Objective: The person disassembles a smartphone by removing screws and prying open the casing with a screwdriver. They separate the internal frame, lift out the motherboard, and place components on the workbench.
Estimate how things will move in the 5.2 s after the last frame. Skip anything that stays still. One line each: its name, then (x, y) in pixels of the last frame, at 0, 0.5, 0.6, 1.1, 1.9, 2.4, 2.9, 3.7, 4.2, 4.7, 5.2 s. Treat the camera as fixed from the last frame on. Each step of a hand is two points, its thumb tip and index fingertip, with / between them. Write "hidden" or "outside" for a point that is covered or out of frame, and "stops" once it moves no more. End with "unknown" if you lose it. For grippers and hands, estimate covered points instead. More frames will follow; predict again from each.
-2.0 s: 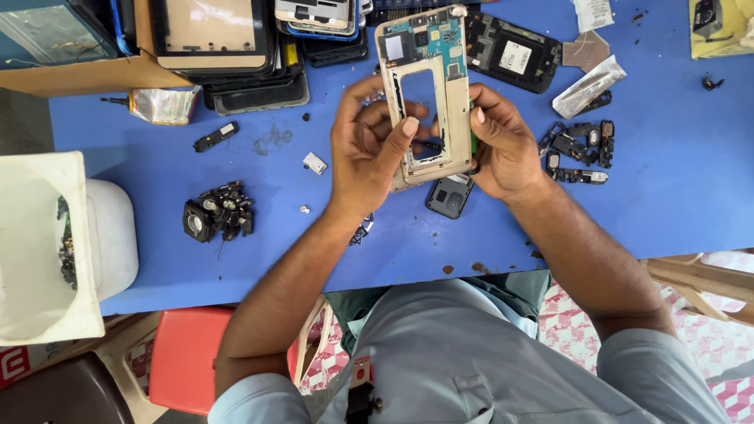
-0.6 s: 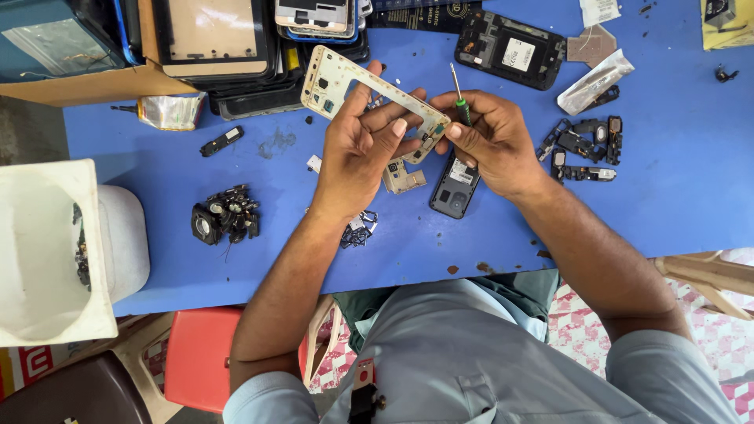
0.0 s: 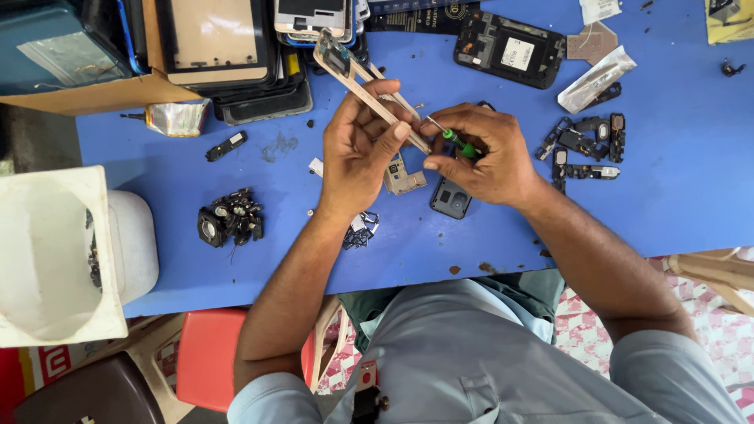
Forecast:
gold phone frame with blue circuit board: (371, 94) (374, 76) (372, 82) (381, 82) (406, 96) (403, 106) (379, 128) (387, 138) (392, 123) (385, 119) (410, 198)
green-handled screwdriver: (454, 139) (443, 149) (445, 149) (456, 142) (499, 121) (479, 134) (460, 164) (474, 168) (481, 141) (474, 138) (505, 133)
gold plastic inner cover: (395, 104) (409, 82) (407, 84) (414, 81) (444, 102) (441, 114) (424, 137) (433, 154) (428, 143) (426, 142) hidden
left hand: (404, 128)/(395, 89) (378, 124)/(397, 100) (377, 123)/(398, 104) (388, 125)/(406, 102) (407, 140)/(419, 119) (400, 148)/(413, 146) (394, 139)/(407, 98) (404, 154)/(414, 107) (415, 146)/(420, 108) (417, 143)/(411, 108) (428, 187)/(434, 170)
right hand: (425, 164)/(429, 128) (423, 173)/(423, 137) (419, 176)/(423, 137) (421, 158)/(434, 141) (443, 124)/(462, 84) (439, 135)/(452, 99) (422, 154)/(438, 128) (426, 165)/(441, 139) (438, 145)/(449, 147) (436, 140)/(448, 147) (454, 135)/(448, 124)

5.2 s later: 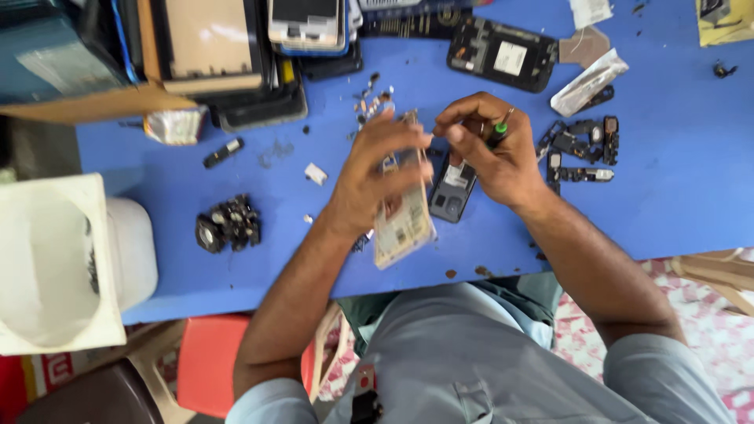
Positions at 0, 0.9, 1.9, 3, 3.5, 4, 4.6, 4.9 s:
gold phone frame with blue circuit board: (403, 198) (441, 173) (431, 172) (350, 107) (343, 95) (346, 94) (350, 98) (354, 96)
green-handled screwdriver: (500, 131) (479, 106) (475, 143) (380, 141) (359, 138) (358, 136) (365, 141) (364, 139)
left hand: (422, 186)/(426, 169) (418, 147)/(439, 144) (445, 184)/(438, 103) (371, 108)/(287, 48) (361, 95)/(268, 54) (355, 94)/(270, 56) (367, 102)/(279, 58) (372, 104)/(281, 49)
right hand: (447, 133)/(442, 122) (469, 144)/(432, 89) (441, 171)/(435, 108) (397, 156)/(391, 135) (377, 164)/(371, 134) (379, 166)/(368, 136) (375, 163)/(367, 127) (372, 158)/(364, 125)

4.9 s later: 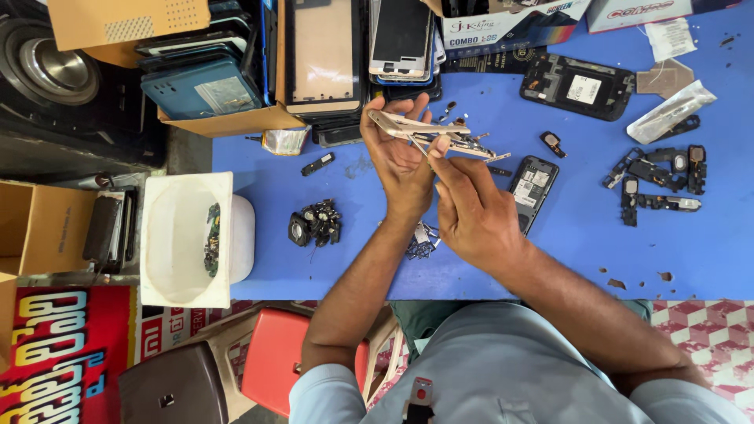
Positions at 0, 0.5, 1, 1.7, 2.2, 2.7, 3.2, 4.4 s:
gold phone frame with blue circuit board: (430, 134) (434, 134) (447, 151) (453, 148) (453, 145) (454, 146) (452, 148) (443, 143)
green-handled screwdriver: (435, 165) (452, 174) (449, 177) (445, 175) (440, 174) (441, 174) (448, 174) (464, 169)
gold plastic inner cover: (412, 125) (425, 133) (435, 151) (438, 144) (437, 139) (437, 139) (437, 144) (440, 123)
left hand: (444, 141)/(380, 99) (454, 150)/(385, 89) (465, 175)/(410, 121) (474, 169)/(413, 114) (475, 158)/(409, 113) (472, 159)/(408, 115) (471, 165)/(414, 119) (462, 164)/(395, 104)
right hand: (439, 181)/(435, 154) (453, 182)/(445, 159) (466, 190)/(448, 177) (458, 185)/(445, 170) (461, 187)/(442, 169) (452, 190)/(440, 169) (463, 179)/(442, 168) (460, 175)/(460, 150)

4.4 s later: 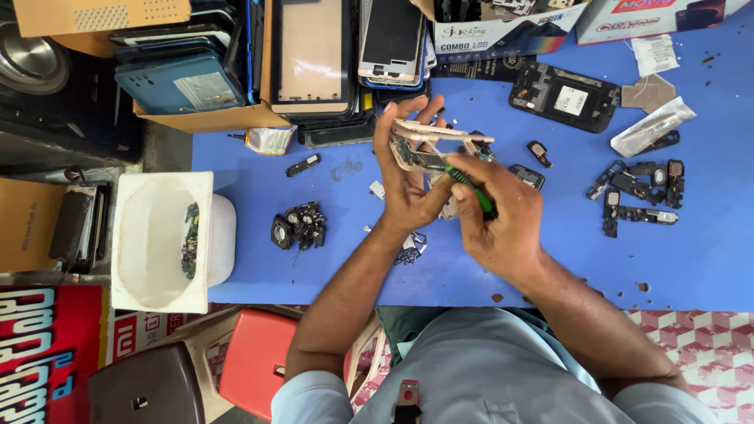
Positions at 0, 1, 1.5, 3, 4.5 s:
gold phone frame with blue circuit board: (438, 151) (439, 190) (444, 200) (457, 200) (464, 208)
green-handled screwdriver: (459, 178) (511, 134) (502, 190) (510, 180) (525, 182)
gold plastic inner cover: (436, 131) (441, 173) (448, 185) (502, 185) (519, 188)
left hand: (456, 172)/(391, 110) (429, 170)/(451, 107) (435, 176)/(466, 140) (464, 175)/(467, 133) (474, 185)/(478, 142)
right hand: (456, 183)/(457, 158) (478, 167)/(484, 117) (481, 171)/(483, 148) (484, 158)/(485, 136) (501, 164)/(490, 147)

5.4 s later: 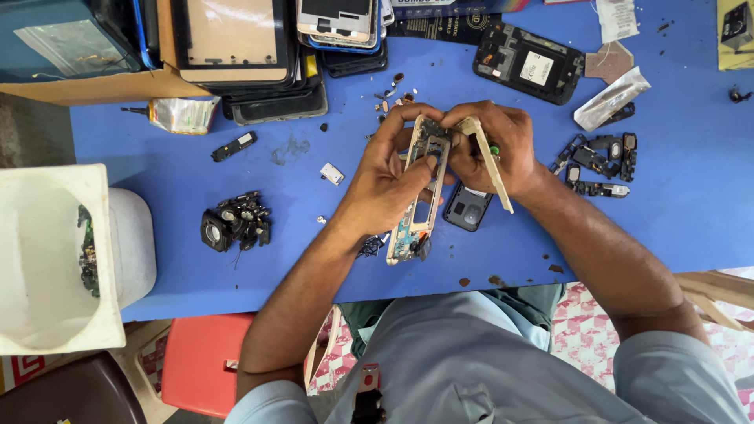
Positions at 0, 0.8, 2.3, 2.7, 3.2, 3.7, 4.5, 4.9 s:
gold phone frame with blue circuit board: (419, 191) (412, 183) (416, 182) (418, 186) (416, 180) (396, 178) (385, 183) (379, 177)
green-handled screwdriver: (494, 151) (485, 146) (484, 123) (491, 132) (469, 146) (469, 156) (498, 134) (522, 108)
gold plastic inner cover: (488, 159) (475, 154) (452, 151) (463, 158) (457, 154) (458, 163) (513, 143) (529, 92)
left hand: (431, 161)/(437, 113) (430, 150)/(435, 109) (398, 112)/(423, 85) (412, 126)/(426, 100) (406, 112)/(428, 100) (383, 103)/(421, 104) (357, 108)/(418, 103) (343, 112)/(411, 101)
right hand: (459, 130)/(451, 118) (453, 139)/(448, 112) (444, 137)/(434, 108) (442, 131)/(444, 102) (444, 132)/(447, 100) (440, 139)/(441, 112) (470, 118)/(471, 102) (492, 103)/(465, 104)

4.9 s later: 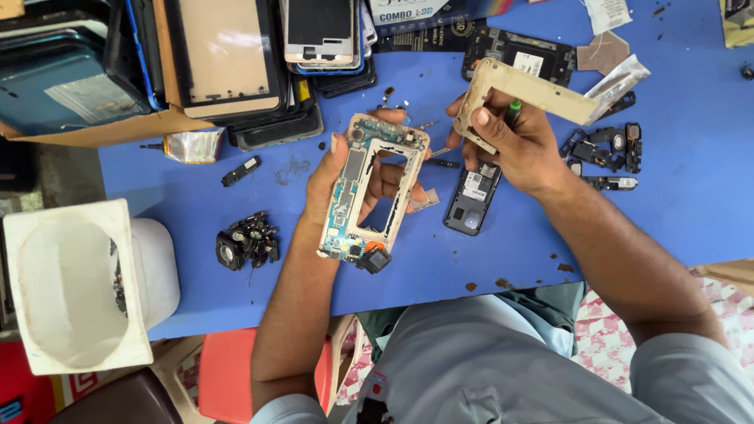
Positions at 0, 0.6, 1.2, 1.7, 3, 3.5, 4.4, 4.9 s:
gold phone frame with blue circuit board: (372, 191) (367, 185) (379, 179) (402, 189) (407, 195) (407, 197) (408, 200) (403, 196)
green-handled screwdriver: (514, 111) (510, 113) (481, 116) (489, 158) (469, 166) (483, 156) (477, 136) (466, 129)
left hand: (329, 134)/(400, 116) (325, 132)/(387, 108) (336, 128)/(397, 107) (372, 139)/(422, 120) (394, 142)/(431, 130) (388, 139)/(434, 133) (390, 140)/(433, 144) (394, 140)/(431, 146)
right hand: (480, 108)/(458, 112) (472, 110)/(454, 104) (471, 138)/(459, 94) (443, 154)/(441, 129) (444, 161)/(439, 152) (442, 150)/(439, 129) (443, 167)/(448, 144) (430, 172)/(451, 148)

